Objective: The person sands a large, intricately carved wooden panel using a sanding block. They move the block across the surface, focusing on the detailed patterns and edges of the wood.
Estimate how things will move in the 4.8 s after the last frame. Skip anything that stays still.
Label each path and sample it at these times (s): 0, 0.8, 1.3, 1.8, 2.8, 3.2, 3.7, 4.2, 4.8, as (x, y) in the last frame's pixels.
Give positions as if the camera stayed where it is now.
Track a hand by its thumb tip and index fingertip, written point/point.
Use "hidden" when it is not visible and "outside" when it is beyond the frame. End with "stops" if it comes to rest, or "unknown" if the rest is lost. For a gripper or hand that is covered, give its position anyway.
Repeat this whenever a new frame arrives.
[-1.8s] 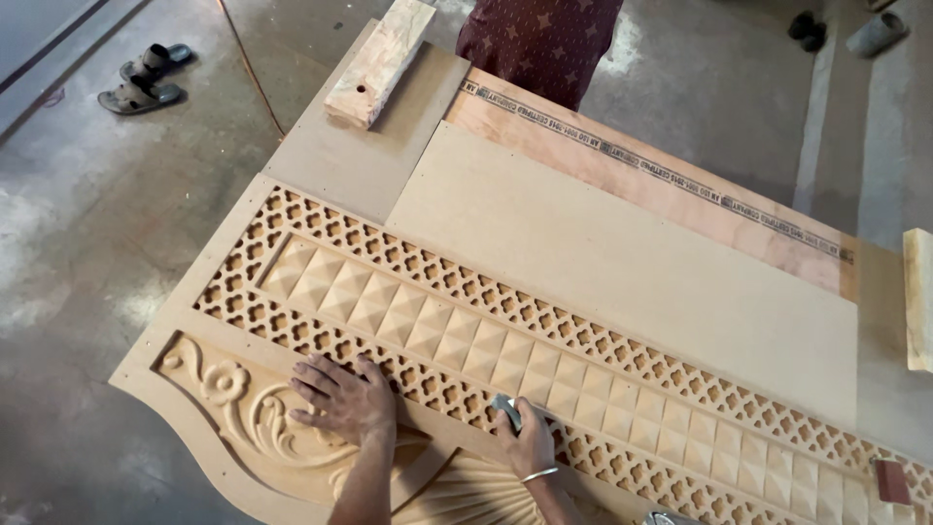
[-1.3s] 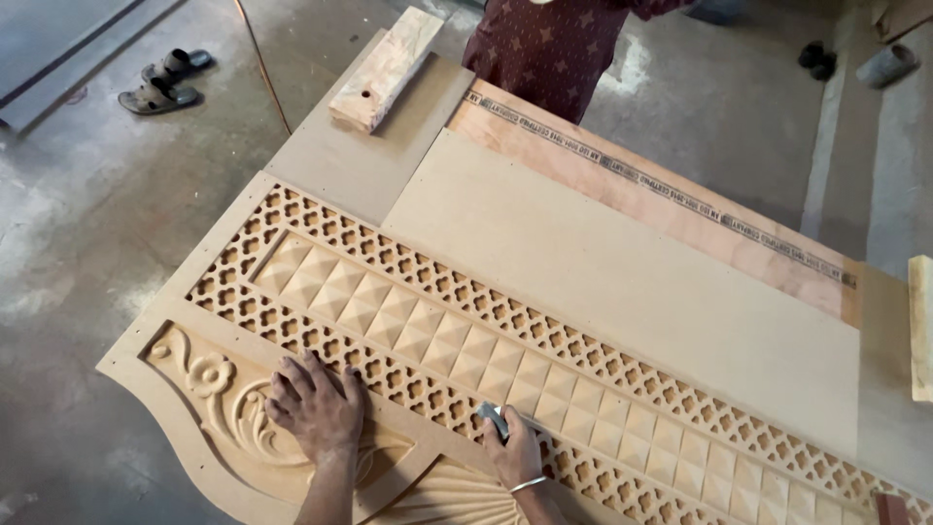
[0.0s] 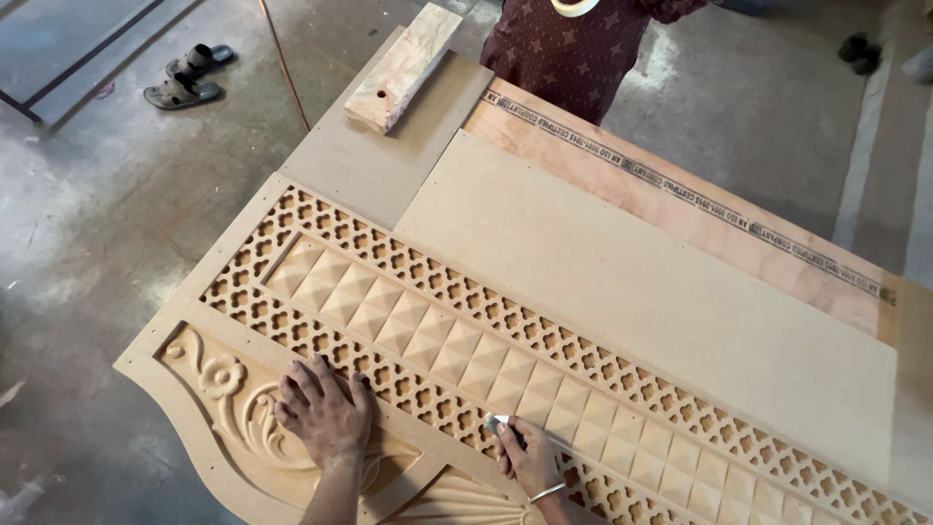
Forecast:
small sanding block with grey sandpaper: (500, 426) (499, 426) (498, 399) (506, 437) (494, 417) (493, 417) (441, 462) (496, 444) (496, 445)
left hand: (354, 377)/(312, 357) (353, 377)/(310, 358) (354, 376)/(310, 358) (353, 377)/(310, 359) (368, 376)/(324, 357) (369, 376)/(326, 355) (371, 381)/(324, 361) (375, 389)/(337, 357) (376, 385)/(338, 355)
right hand: (502, 427)/(493, 430) (501, 425)/(494, 433) (503, 421)/(500, 437) (501, 428)/(498, 446) (493, 416)/(487, 424) (492, 415)/(486, 423) (455, 451)/(445, 452) (490, 452)/(495, 438) (499, 452)/(500, 440)

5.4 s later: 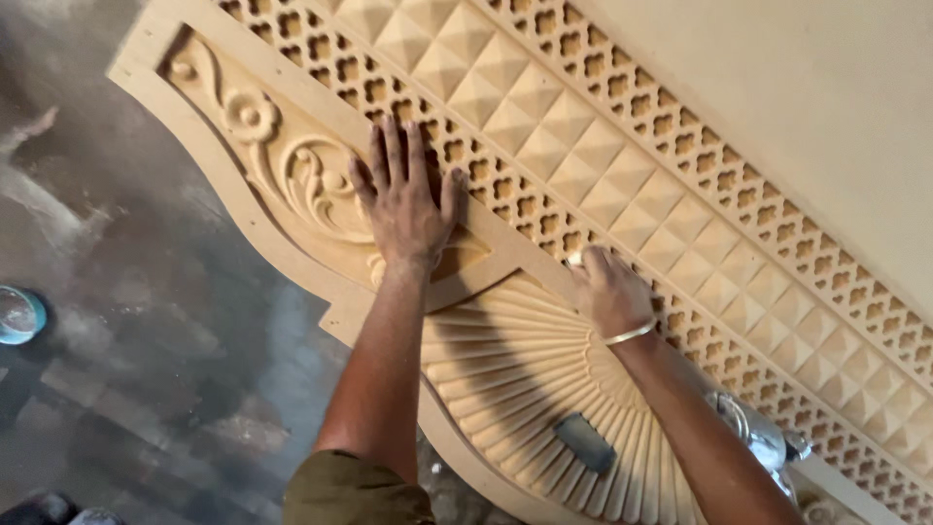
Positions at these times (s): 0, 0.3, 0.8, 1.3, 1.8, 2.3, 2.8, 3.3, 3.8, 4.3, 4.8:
small sanding block with grey sandpaper: (579, 261) (621, 233) (606, 266) (604, 262) (608, 238) (594, 249) (556, 228) (563, 210) (566, 213) (539, 198) (532, 207)
right hand: (570, 271)/(577, 264) (597, 253)/(605, 245) (608, 268)/(618, 265) (605, 263)/(620, 265) (598, 245)/(611, 245) (582, 244)/(597, 249) (557, 226)/(573, 227) (559, 214)/(573, 220) (562, 216)/(574, 220) (523, 199)/(535, 205) (536, 188)/(549, 189)

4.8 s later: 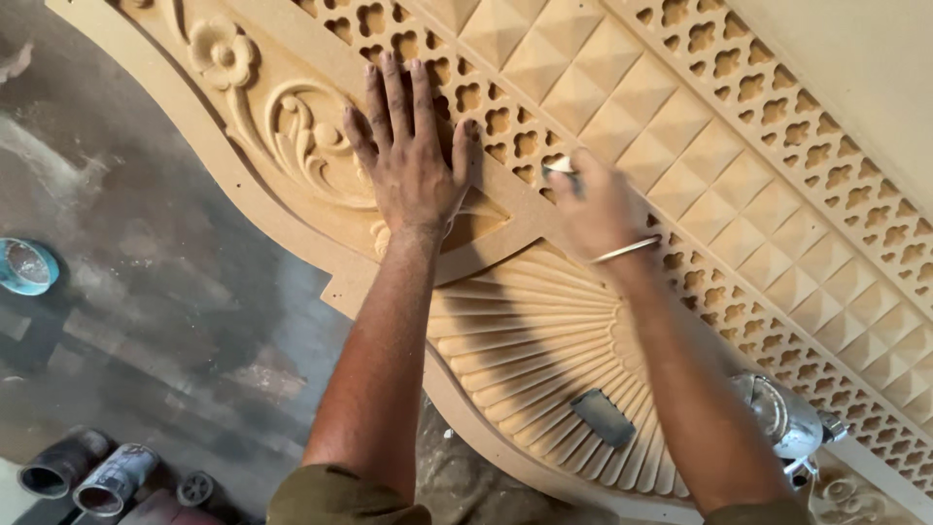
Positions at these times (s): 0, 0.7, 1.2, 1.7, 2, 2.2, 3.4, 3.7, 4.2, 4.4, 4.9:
small sanding block with grey sandpaper: (563, 172) (592, 148) (585, 122) (597, 116) (569, 88) (530, 141) (663, 197) (660, 205) (654, 198) (709, 199) (649, 223)
left hand: (465, 113)/(413, 54) (464, 113)/(412, 56) (462, 110)/(409, 53) (461, 108)/(407, 48) (458, 112)/(405, 52) (460, 107)/(405, 47) (473, 95)/(416, 39) (475, 90)/(415, 39) (472, 92)/(411, 41) (463, 93)/(412, 47) (551, 132)/(495, 79)
right hand: (570, 150)/(583, 151) (590, 159)/(606, 159) (570, 137)/(588, 133) (568, 123)/(584, 119) (549, 112)/(559, 111) (536, 118)/(551, 116) (659, 193)/(677, 197) (650, 203)/(667, 204) (662, 203)/(679, 210) (671, 199)/(686, 206) (620, 217)/(635, 217)

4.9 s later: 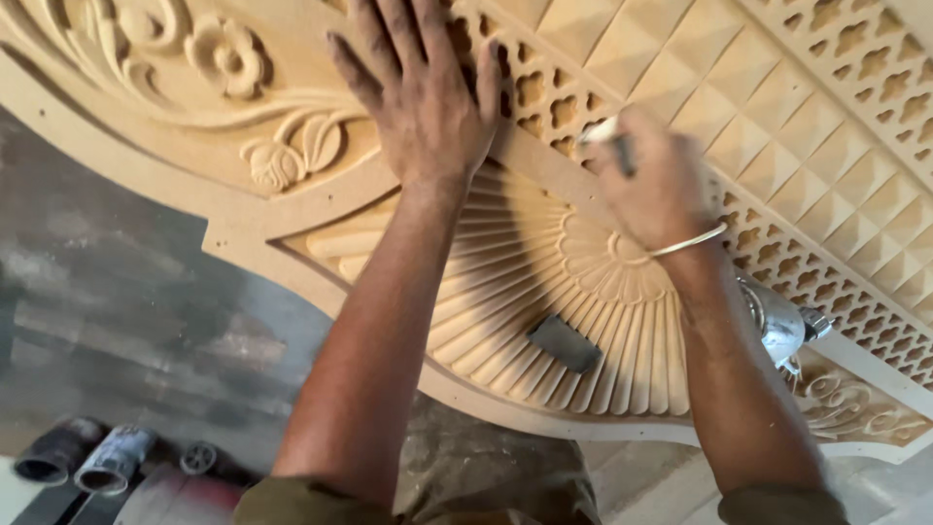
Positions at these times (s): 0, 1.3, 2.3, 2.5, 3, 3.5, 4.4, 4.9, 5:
small sanding block with grey sandpaper: (608, 139) (599, 131) (683, 139) (633, 161) (638, 163) (668, 120) (656, 156) (711, 166) (667, 174)
left hand: (486, 46)/outside (480, 33)/outside (485, 29)/outside (487, 27)/outside (489, 28)/outside (487, 32)/outside (493, 23)/outside stops
right hand: (576, 136)/(593, 134) (599, 138)/(622, 140) (645, 155)/(667, 157) (634, 157)/(655, 157) (637, 163)/(647, 174) (647, 134)/(678, 128) (665, 165)/(686, 170) (661, 177)/(676, 179) (666, 179)/(680, 182)

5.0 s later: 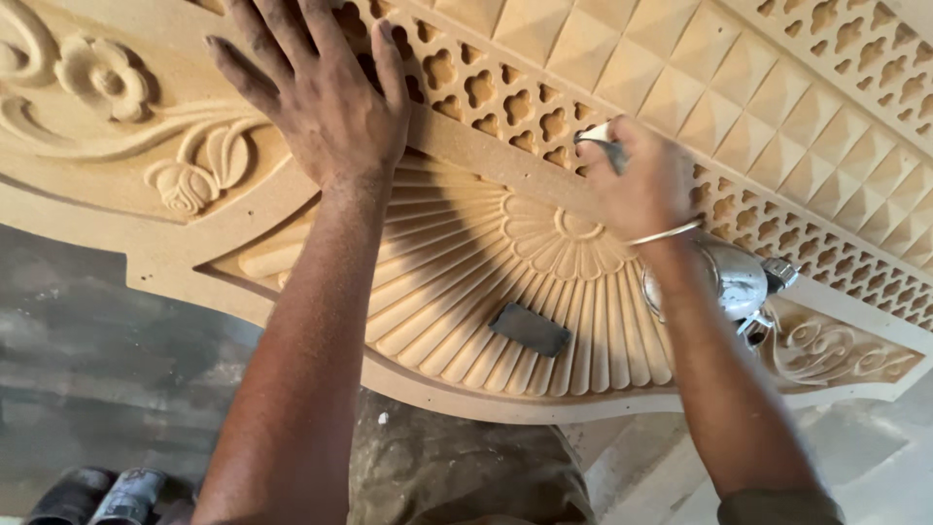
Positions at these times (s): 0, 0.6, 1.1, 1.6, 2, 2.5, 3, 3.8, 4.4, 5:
small sanding block with grey sandpaper: (601, 141) (596, 178) (628, 162) (671, 125) (640, 140) (661, 139) (706, 131) (691, 166) (672, 184) (692, 184)
left hand: (375, 17)/outside (371, 17)/outside (380, 15)/outside (384, 20)/outside (390, 21)/outside (388, 14)/outside (388, 10)/outside (389, 10)/outside (395, 19)/outside (400, 19)/outside
right hand: (600, 147)/(616, 146) (608, 184)/(619, 178) (633, 170)/(657, 169) (641, 143)/(658, 142) (638, 143)/(652, 139) (665, 147)/(682, 145) (670, 150)/(685, 148) (668, 175)/(696, 175) (658, 194)/(668, 200) (672, 185)/(688, 191)

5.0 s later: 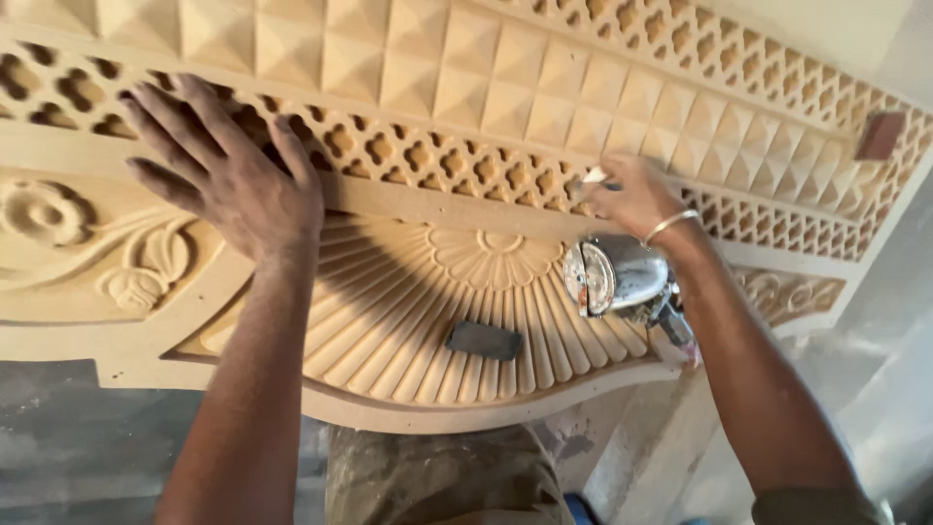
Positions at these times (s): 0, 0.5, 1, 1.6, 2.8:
small sanding block with grey sandpaper: (596, 181) (580, 183) (554, 211) (735, 266) (672, 173)
left hand: (272, 104)/(173, 74) (279, 105)/(184, 70) (291, 125)/(206, 86) (559, 239)/(536, 188) (485, 154)/(432, 131)
right hand: (578, 185)/(595, 187) (573, 185)/(586, 181) (550, 227)/(562, 213) (723, 281)/(722, 277) (655, 182)/(658, 178)

